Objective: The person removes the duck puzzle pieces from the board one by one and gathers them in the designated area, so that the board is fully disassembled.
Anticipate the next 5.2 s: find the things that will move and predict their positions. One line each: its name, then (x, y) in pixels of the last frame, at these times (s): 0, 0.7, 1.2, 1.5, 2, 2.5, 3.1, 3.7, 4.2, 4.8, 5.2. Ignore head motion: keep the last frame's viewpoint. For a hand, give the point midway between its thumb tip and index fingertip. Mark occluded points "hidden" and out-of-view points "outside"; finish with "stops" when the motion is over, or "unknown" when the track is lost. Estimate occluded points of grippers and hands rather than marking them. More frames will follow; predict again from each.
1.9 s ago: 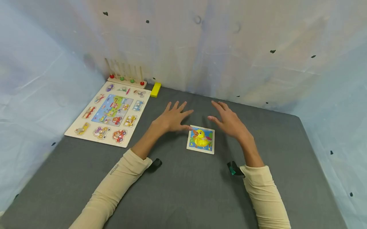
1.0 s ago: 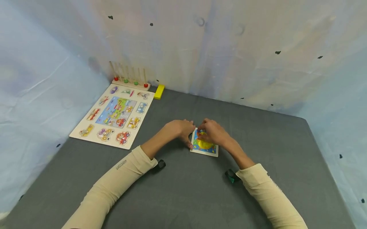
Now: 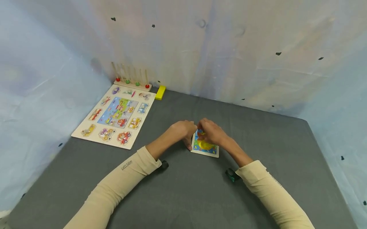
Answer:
blue corner jigsaw piece with orange duck beak: (200, 134) (200, 132) (228, 112) (240, 118) (235, 129) stops
right hand: (196, 135) (196, 132) (226, 112) (239, 116) (235, 127) (235, 127) (233, 128) (233, 122) (217, 114) (202, 137) (201, 138)

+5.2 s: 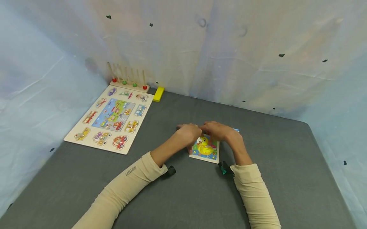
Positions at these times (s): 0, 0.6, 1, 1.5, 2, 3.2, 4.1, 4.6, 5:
jigsaw piece with yellow duck head: (205, 140) (205, 139) (206, 137) (229, 126) (247, 129) (245, 133) hidden hidden (248, 134)
right hand: (201, 141) (201, 140) (204, 138) (230, 125) (244, 127) (242, 133) (230, 130) (209, 141) (210, 144)

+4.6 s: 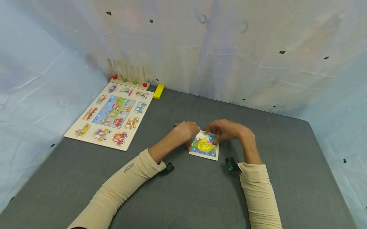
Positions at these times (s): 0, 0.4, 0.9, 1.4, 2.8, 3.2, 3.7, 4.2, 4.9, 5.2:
blue corner jigsaw piece with green patch: (213, 137) (213, 137) (214, 137) (214, 137) (251, 126) (260, 133) (256, 133) stops
right hand: (208, 139) (210, 142) (210, 140) (209, 140) (247, 128) (257, 134) (255, 135) (254, 134) (253, 131) (245, 126)

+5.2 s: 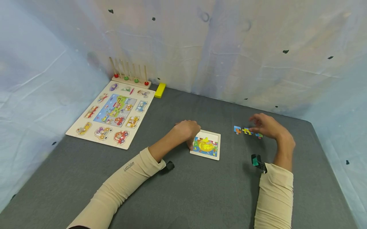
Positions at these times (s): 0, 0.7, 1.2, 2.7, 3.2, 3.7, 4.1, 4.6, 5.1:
blue-green edge jigsaw piece with duck chest: (197, 143) (197, 143) (197, 143) (207, 136) (237, 134) (238, 138) stops
right hand: (247, 126) (214, 131) (198, 143) (206, 134) (237, 134) (238, 137) (240, 140) stops

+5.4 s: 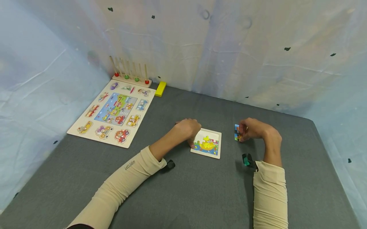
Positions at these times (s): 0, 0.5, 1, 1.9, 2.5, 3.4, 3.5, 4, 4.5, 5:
yellow jigsaw piece with duck body: (206, 142) (206, 142) (206, 142) (207, 140) (206, 138) (250, 138) (252, 139) (249, 139) stops
right hand: (239, 138) (223, 136) (205, 141) (205, 142) (203, 140) (247, 133) (249, 134) (247, 138) (246, 141) (246, 141)

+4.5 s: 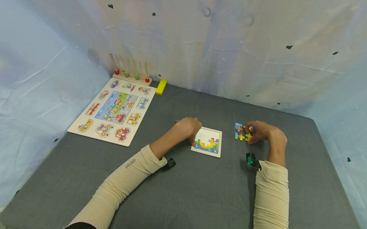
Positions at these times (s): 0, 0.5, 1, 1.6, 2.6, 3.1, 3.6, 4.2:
edge jigsaw piece with duck tail and pink flower: (215, 142) (215, 142) (215, 142) (215, 142) (215, 142) (215, 139) (242, 131) (260, 143)
right hand: (246, 140) (246, 140) (247, 136) (231, 132) (212, 143) (212, 143) (240, 135) (262, 141)

